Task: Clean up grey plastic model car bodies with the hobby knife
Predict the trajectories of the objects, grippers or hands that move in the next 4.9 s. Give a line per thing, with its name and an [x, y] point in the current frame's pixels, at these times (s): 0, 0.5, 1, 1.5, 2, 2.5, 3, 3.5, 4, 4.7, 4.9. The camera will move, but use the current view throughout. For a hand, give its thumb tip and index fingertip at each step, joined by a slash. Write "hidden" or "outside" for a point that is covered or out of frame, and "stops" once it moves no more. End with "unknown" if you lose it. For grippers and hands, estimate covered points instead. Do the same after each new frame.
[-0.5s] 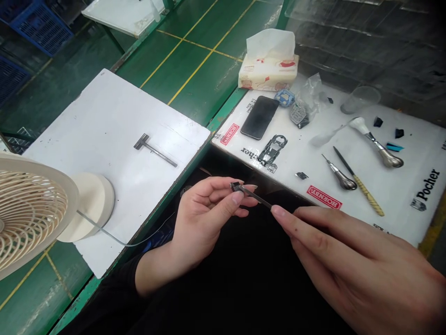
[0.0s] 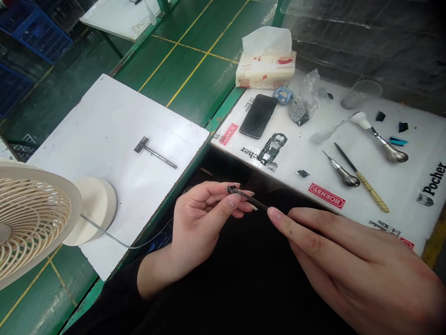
small grey model car body: [233, 190] [233, 193] [228, 195] [230, 191] [227, 191] [228, 193] [232, 206] [235, 207] [259, 195] [279, 181] [272, 178]
flat metal file with dark red handle: [265, 207] [273, 213] [263, 218] [257, 214] [252, 215] [252, 219] [255, 248] [366, 211] [401, 179] [386, 167] [382, 163]
translucent needle-tip glue bottle: [319, 138] [319, 138] [319, 138] [319, 138] [319, 138] [319, 138] [319, 138] [319, 138] [319, 138] [329, 135] [319, 139]
left hand: [242, 196]/[241, 188] [243, 198]/[241, 182] [236, 200]/[236, 181] [237, 194]/[238, 180] [234, 194]/[236, 180] [235, 197]/[237, 182] [236, 211]/[242, 194] [242, 211]/[245, 194] [272, 194]/[256, 189] [291, 175]/[269, 179] [283, 174]/[263, 176]
right hand: [308, 235]/[273, 214] [301, 228]/[277, 210] [298, 231]/[273, 216] [297, 229]/[271, 212] [289, 229]/[264, 213] [286, 232]/[262, 216] [288, 252]/[269, 238] [349, 214]/[355, 198] [366, 183]/[353, 174] [328, 139]/[331, 127] [320, 136]/[314, 131]

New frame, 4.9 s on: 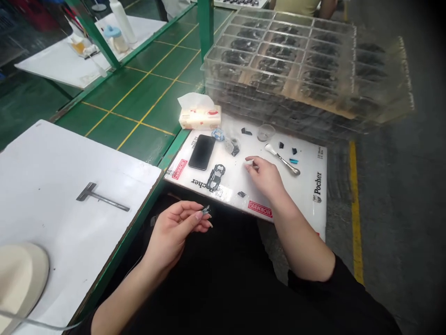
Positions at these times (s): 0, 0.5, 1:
small grey model car body: [206, 210] [212, 208] [221, 199]
flat metal file with dark red handle: [272, 186] [262, 181] [262, 181]
translucent needle-tip glue bottle: [249, 166] [270, 200] [255, 196]
left hand: [209, 207]/[202, 208] [219, 208]/[208, 209] [225, 202]/[225, 204]
right hand: [247, 164]/[245, 160] [258, 195]/[256, 192] [243, 194]/[241, 193]

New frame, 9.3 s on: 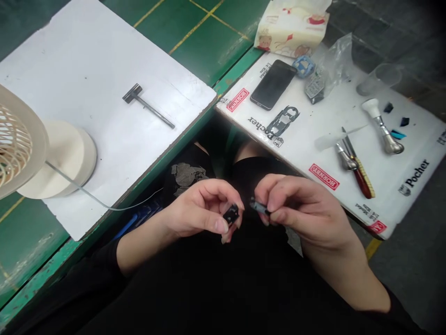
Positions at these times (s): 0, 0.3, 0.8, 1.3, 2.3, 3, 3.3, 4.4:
small grey model car body: [260, 207] [252, 191] [232, 196] [221, 199] [214, 203] [218, 210] [222, 206] [226, 208]
small black plastic car part: [231, 214] [218, 199] [220, 201] [216, 205] [211, 207] hidden hidden hidden
left hand: [230, 235]/[238, 207] [231, 218]/[221, 193] [232, 212]/[224, 195] [223, 212]/[218, 194] [220, 215]/[217, 194] [231, 217]/[218, 210] [236, 225]/[224, 207] [232, 220]/[227, 210]
right hand: [262, 215]/[271, 217] [253, 198]/[255, 186] [251, 201]/[237, 199] [244, 217]/[222, 209] [236, 222]/[214, 216] [221, 215]/[219, 208] [219, 212]/[221, 200] [228, 211]/[230, 210]

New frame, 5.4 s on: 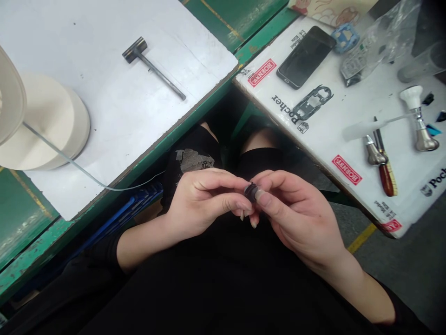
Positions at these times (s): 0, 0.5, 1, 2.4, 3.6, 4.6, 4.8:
small grey model car body: [252, 192] [254, 184] [251, 187] [252, 197] [244, 199] [258, 250] [256, 238]
left hand: [263, 215]/[262, 194] [268, 206]/[270, 191] [261, 198]/[264, 188] [248, 204]/[241, 190] [242, 206]/[241, 194] unknown
right hand: [253, 194]/[256, 198] [258, 188]/[259, 189] [254, 195]/[256, 188] [245, 203]/[256, 198] [238, 207]/[245, 196] [247, 239]/[260, 240] [242, 235]/[252, 237]

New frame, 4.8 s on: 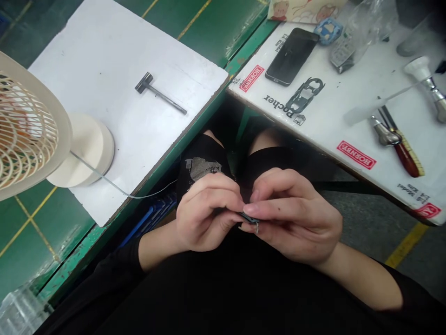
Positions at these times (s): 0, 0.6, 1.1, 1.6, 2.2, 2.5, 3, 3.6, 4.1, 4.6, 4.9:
small grey model car body: [250, 220] [246, 202] [254, 202] [264, 216] [262, 212] [265, 201] [277, 209] [278, 221] [275, 221] [276, 222] hidden
left hand: [253, 226]/[248, 213] [250, 208]/[247, 199] [252, 207]/[251, 198] [266, 228]/[262, 215] [275, 239]/[271, 211] [281, 219]/[270, 203] [283, 219]/[282, 213] [280, 231]/[285, 225] [276, 227]/[277, 216] [280, 232]/[277, 231] [286, 252]/[265, 247]
right hand: [240, 220]/[243, 216] [237, 206]/[241, 200] [246, 205]/[250, 199] [262, 217]/[266, 216] [261, 216]/[258, 205] [261, 209]/[257, 198] [279, 226]/[284, 211] [267, 234]/[282, 227] [277, 226]/[280, 227] [278, 225]/[278, 236] [273, 235]/[282, 257]

